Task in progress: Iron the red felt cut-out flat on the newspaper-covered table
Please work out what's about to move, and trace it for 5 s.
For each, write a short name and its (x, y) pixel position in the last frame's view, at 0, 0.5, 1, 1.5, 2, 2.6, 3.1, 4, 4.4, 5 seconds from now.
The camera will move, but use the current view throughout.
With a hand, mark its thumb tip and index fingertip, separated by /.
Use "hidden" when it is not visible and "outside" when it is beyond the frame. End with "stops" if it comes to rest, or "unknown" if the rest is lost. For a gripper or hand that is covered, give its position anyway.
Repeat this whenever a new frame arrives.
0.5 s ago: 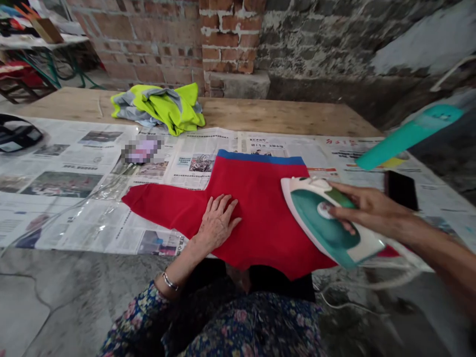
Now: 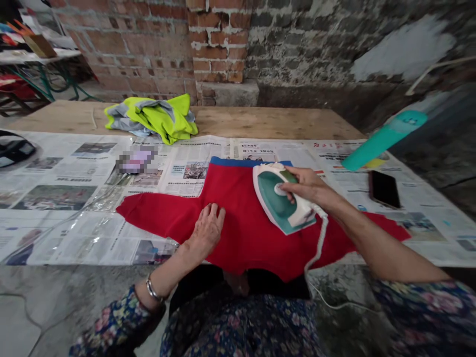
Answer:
teal and white steam iron: (283, 197) (293, 210) (275, 193) (281, 206) (278, 205) (248, 221) (305, 205) (234, 165) (248, 160) (309, 238)
red felt cut-out with blue hem: (251, 215) (250, 211) (243, 193) (243, 199) stops
left hand: (212, 220)/(222, 209) (233, 163)/(229, 159) (228, 155)/(225, 147) (268, 160)/(273, 154) (243, 217)/(240, 197) (229, 237)/(217, 211) (230, 241)/(226, 218) (224, 192)/(212, 180) (222, 193)/(209, 181) (226, 205)/(221, 191)
right hand: (276, 187)/(268, 171) (288, 201)/(279, 183) (272, 189)/(261, 166) (269, 194)/(265, 178) (269, 195)/(264, 176) (251, 214)/(232, 188) (297, 196)/(287, 178) (231, 162)/(217, 155) (246, 158)/(236, 145) (306, 230)/(286, 202)

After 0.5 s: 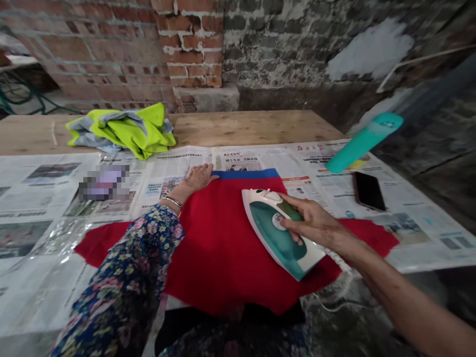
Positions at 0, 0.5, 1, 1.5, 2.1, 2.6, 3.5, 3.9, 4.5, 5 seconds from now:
teal and white steam iron: (281, 230) (261, 211) (268, 225) (265, 223) (233, 248) (293, 221) (214, 181) (231, 173) (300, 263) (213, 253)
red felt cut-out with blue hem: (234, 235) (226, 213) (228, 219) stops
left hand: (216, 175)/(213, 171) (210, 167)/(207, 158) (253, 169)/(258, 161) (230, 236)/(226, 213) (216, 262)/(200, 234) (218, 267)/(211, 240) (208, 209)/(195, 196) (206, 210)/(192, 197) (211, 224)/(206, 208) (212, 294)/(224, 275)
right hand: (274, 223)/(264, 197) (256, 208)/(243, 180) (254, 214)/(249, 192) (253, 215)/(248, 190) (235, 241)/(212, 211) (283, 213)/(272, 191) (210, 179)/(196, 171) (228, 171)/(217, 158) (296, 255)/(272, 220) (212, 248)/(186, 224)

